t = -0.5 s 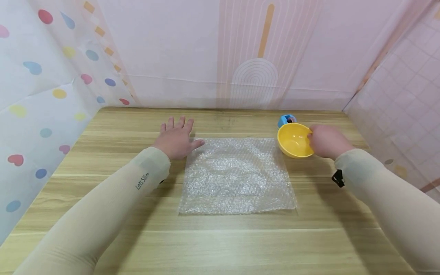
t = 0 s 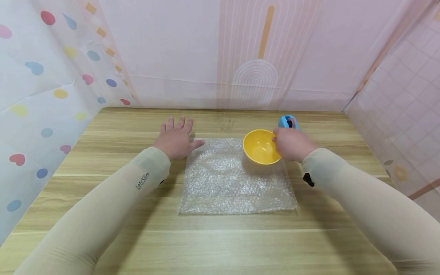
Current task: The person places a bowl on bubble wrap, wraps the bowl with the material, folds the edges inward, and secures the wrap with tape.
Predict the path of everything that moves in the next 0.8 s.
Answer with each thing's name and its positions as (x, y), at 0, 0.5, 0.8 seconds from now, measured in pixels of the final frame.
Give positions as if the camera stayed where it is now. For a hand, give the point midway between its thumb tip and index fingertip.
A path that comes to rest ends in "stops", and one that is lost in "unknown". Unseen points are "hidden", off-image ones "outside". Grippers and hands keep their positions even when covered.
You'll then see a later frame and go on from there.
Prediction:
yellow plastic bowl: (262, 147) (240, 160) (237, 164)
right hand: (263, 143) (242, 154) (237, 156)

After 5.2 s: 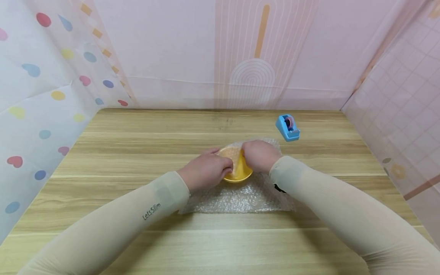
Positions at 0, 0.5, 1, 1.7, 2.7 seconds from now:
left hand: (220, 173) (217, 182) stops
right hand: (237, 156) (234, 156) (235, 152) (265, 140) (264, 149)

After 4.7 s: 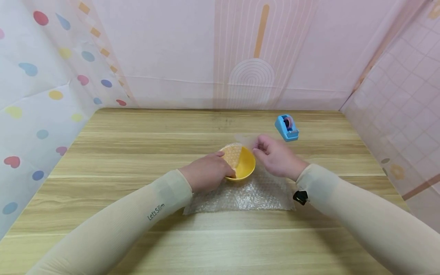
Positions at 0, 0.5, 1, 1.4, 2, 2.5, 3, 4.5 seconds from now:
right hand: (243, 151) (235, 161) (232, 167) (232, 168) (228, 172) (227, 173) (234, 154) (235, 154)

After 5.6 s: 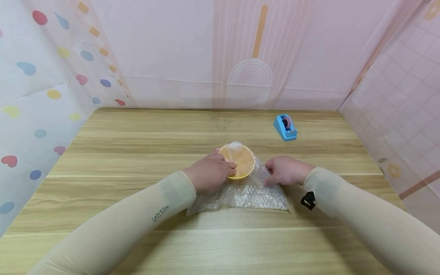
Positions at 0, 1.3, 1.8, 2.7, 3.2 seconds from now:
right hand: (256, 181) (262, 178) (255, 170) (246, 159) (239, 155)

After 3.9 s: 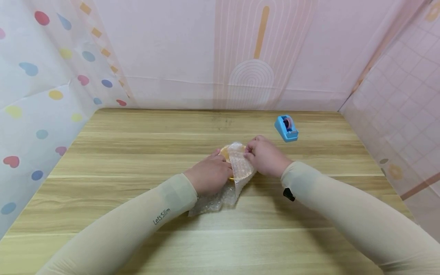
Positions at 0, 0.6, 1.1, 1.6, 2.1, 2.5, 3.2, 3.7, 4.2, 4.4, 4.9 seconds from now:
clear bubble wrap sheet: (233, 182) (232, 182) (231, 182) (231, 182) (231, 182) (231, 182) (227, 184) (222, 182) stops
left hand: (218, 177) (217, 177) (219, 175) (224, 177) (223, 175) (223, 174) (222, 169) (201, 155) (189, 185) (186, 186) (188, 177)

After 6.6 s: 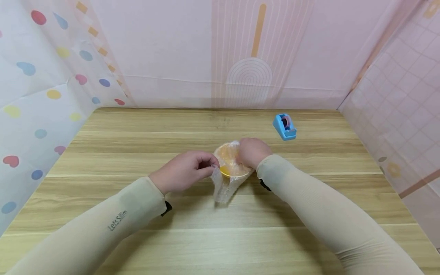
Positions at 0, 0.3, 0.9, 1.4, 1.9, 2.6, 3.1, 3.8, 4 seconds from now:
clear bubble wrap sheet: (229, 175) (232, 171) (234, 169) stops
left hand: (206, 169) (212, 160) (220, 156) (219, 160) (218, 161) (219, 157) (216, 180) stops

